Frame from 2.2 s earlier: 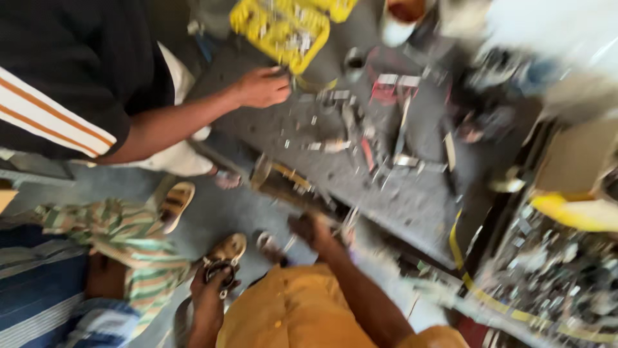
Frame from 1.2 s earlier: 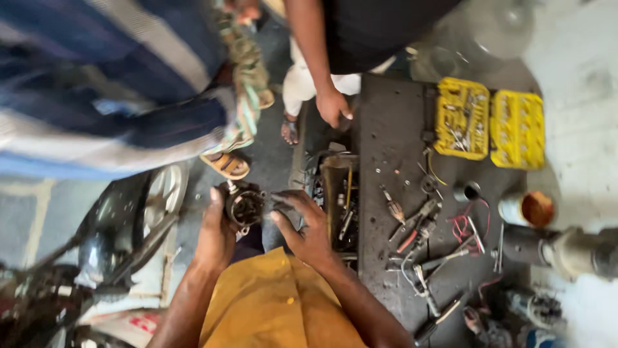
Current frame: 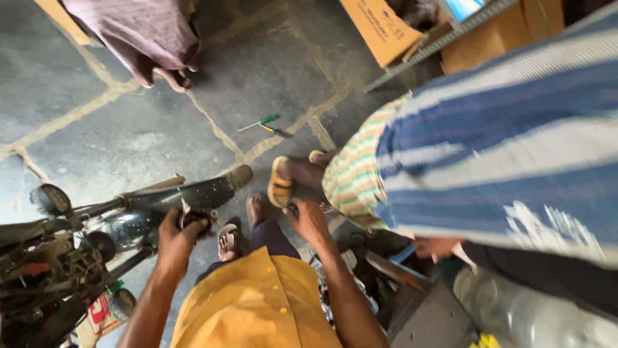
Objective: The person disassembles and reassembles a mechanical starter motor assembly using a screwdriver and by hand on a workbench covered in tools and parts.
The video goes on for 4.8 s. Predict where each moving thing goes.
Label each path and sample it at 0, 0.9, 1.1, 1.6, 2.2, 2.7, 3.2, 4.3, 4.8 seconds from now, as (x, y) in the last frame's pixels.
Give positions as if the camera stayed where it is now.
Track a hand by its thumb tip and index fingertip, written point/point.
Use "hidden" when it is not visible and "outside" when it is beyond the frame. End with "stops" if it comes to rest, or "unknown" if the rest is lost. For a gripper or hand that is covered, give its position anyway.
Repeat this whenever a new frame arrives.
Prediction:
round starter motor end housing: (198, 221) hidden hidden hidden hidden hidden (252, 280) outside outside
green-handled screwdriver: (261, 122) (261, 122) (266, 130) (279, 150) (296, 177) outside outside outside outside
yellow and black screwdriver: (272, 130) (272, 130) (272, 130) hidden hidden hidden outside outside outside
left hand: (205, 222)/(201, 208) (247, 192)/(240, 184) (230, 176)/(226, 167) (208, 189)/(202, 178) (198, 195)/(196, 181) (210, 231)/(219, 217) (243, 289)/(255, 278) outside outside
right hand: (286, 211)/(291, 204) (260, 58)/(261, 45) (263, 27)/(260, 6) (275, 32)/(277, 21) (288, 238)/(291, 233) outside outside outside outside

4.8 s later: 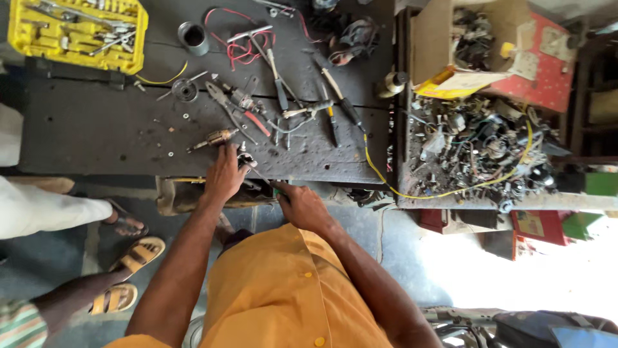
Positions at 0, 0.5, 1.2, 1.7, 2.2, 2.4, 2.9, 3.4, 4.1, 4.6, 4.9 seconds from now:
green-handled screwdriver: (270, 184) (272, 185) (275, 186) (276, 178) (277, 177) (281, 176) (282, 163) (280, 168) stops
left hand: (250, 166)/(234, 145) (254, 170)/(236, 145) (255, 172)/(240, 150) (256, 173)/(242, 151) (259, 172)/(242, 151) (258, 170)/(240, 150) (254, 174)/(239, 146) (257, 173)/(242, 148) (250, 171)/(242, 156) stops
right hand: (279, 196)/(274, 182) (285, 189)/(275, 182) (287, 186)/(277, 183) (283, 178)/(280, 176) (288, 186)/(289, 169) (284, 176)/(283, 182) (296, 161)/(302, 155) (292, 172)/(300, 161) (282, 177)/(293, 163) (284, 179)/(293, 171) (282, 181)/(277, 166)

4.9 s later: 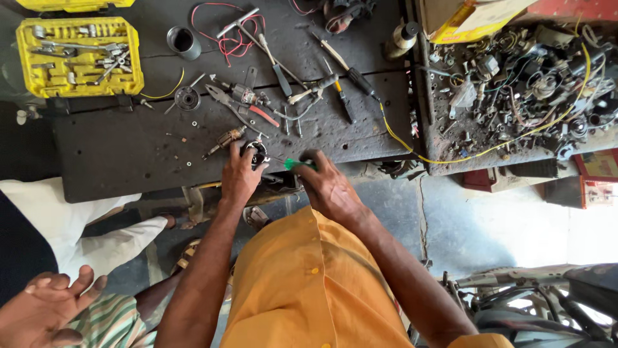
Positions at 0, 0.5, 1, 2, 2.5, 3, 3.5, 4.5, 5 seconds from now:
round starter motor end housing: (257, 154) (257, 153) (262, 149) (259, 149) (243, 143) (238, 145) stops
green-handled screwdriver: (288, 163) (288, 166) (297, 159) (324, 183) (300, 163) (298, 184) (296, 207) (288, 186) (308, 207)
small metal screw: hidden hidden hidden hidden (279, 157) (284, 173) (276, 205) (266, 193) (286, 209)
left hand: (266, 166)/(254, 152) (267, 165)/(256, 150) (271, 162)/(260, 148) (263, 165)/(255, 142) (263, 170)/(247, 145) (279, 178)/(280, 171) (284, 211)/(283, 203) (266, 198)/(264, 190) (289, 214)/(290, 207)
right hand: (294, 177)/(287, 163) (299, 180)/(293, 164) (304, 177)/(306, 156) (269, 153)/(274, 154) (286, 160)/(289, 157) (290, 178)/(291, 172) (280, 209)/(280, 201) (266, 186)/(264, 177) (290, 210)/(285, 205)

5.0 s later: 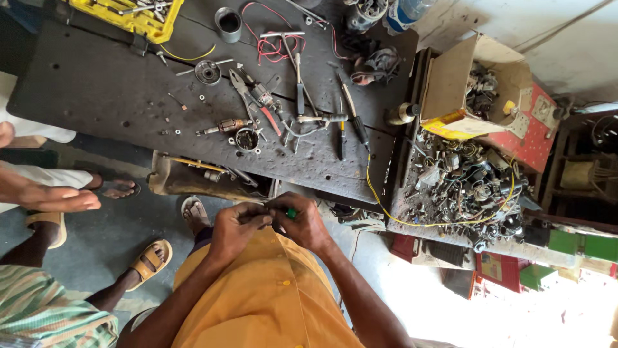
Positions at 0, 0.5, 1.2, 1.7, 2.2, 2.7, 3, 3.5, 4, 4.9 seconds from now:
green-handled screwdriver: (291, 214) (295, 209) (296, 210) (298, 204) (292, 206) (299, 201) (292, 203) (288, 205) (284, 207) (294, 222)
small metal screw: (267, 211) (269, 209) (269, 209) (269, 204) (266, 194) (273, 190) (266, 185) (266, 187) (267, 186) hidden
left hand: (267, 217)/(269, 211) (268, 215)/(265, 206) (266, 213)/(266, 197) (262, 210)/(261, 196) (262, 202)/(262, 193) (265, 195)/(265, 186) (261, 193)/(259, 178) (260, 194)/(259, 184) (261, 195)/(259, 180) (266, 203)/(271, 196)
right hand: (273, 212)/(270, 206) (274, 213)/(271, 207) (272, 211)/(268, 204) (275, 209)/(272, 203) (274, 201)/(273, 190) (274, 196)/(277, 185) (273, 192)/(275, 184) (270, 194)/(276, 188) (270, 193)/(279, 190) (277, 213)/(275, 198)

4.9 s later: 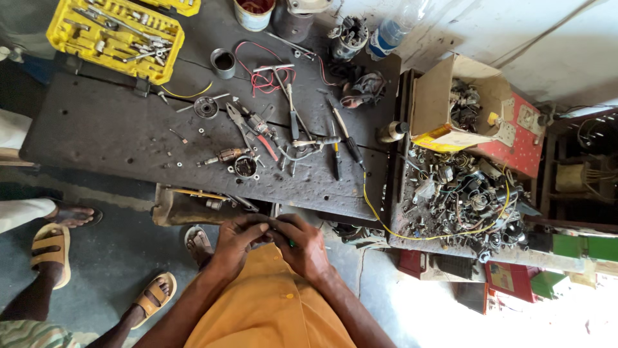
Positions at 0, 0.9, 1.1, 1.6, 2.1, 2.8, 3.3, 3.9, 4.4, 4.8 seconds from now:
round starter motor end housing: (245, 166) (245, 166) (245, 166) (245, 166) (245, 166) hidden hidden (237, 183) (232, 197) (248, 206)
green-handled screwdriver: (291, 243) (326, 245) (329, 244) (306, 215) (294, 213) (319, 220) (363, 257) (345, 246) (306, 230) (275, 210)
small carbon brush with wire: (182, 138) (172, 126) (168, 125) hidden hidden hidden hidden hidden hidden hidden
left hand: (262, 226)/(267, 220) (182, 131)/(168, 130) (177, 131)/(165, 131) (245, 199)/(252, 200) (257, 217)/(259, 212) (279, 182)/(279, 163) unknown
right hand: (273, 235)/(271, 221) (316, 230)/(317, 221) (317, 228)/(319, 219) (283, 208)/(286, 201) (268, 204)/(270, 197) (304, 212)/(305, 204) (351, 240)/(358, 234) (327, 232)/(331, 225) (284, 223)/(285, 215) (254, 206)/(256, 193)

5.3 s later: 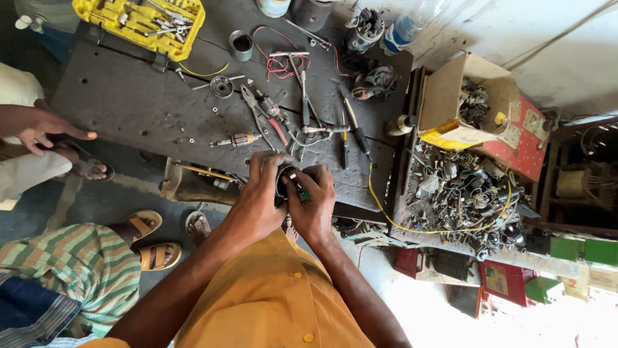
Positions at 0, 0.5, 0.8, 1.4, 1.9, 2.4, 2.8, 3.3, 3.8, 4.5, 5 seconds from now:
round starter motor end housing: (287, 181) (290, 191) (289, 193) (288, 210) (305, 212) (299, 213) (301, 212) (316, 192) (330, 193) (341, 200) (338, 203)
green-handled screwdriver: (303, 195) (324, 204) (337, 209) (337, 222) (343, 222) (343, 232) (346, 228) (348, 223) hidden hidden hidden
left hand: (281, 199)/(289, 156) (292, 211)/(291, 166) (302, 209)/(296, 178) (304, 200)/(303, 199) (312, 213)/(316, 197) (311, 212)/(307, 202) (313, 202)/(309, 198) (316, 191)/(317, 170) (310, 222)/(324, 162) (335, 261)/(332, 174) (332, 240)/(331, 173)
right hand: (287, 180)/(292, 173) (289, 196)/(294, 190) (314, 193)/(319, 186) (314, 209)/(315, 199) (324, 207)/(333, 198) (322, 219)/(320, 204) (323, 211)/(324, 198) (331, 200)/(335, 193) (318, 201)/(329, 186) (326, 209)/(337, 199) (322, 212)/(331, 202)

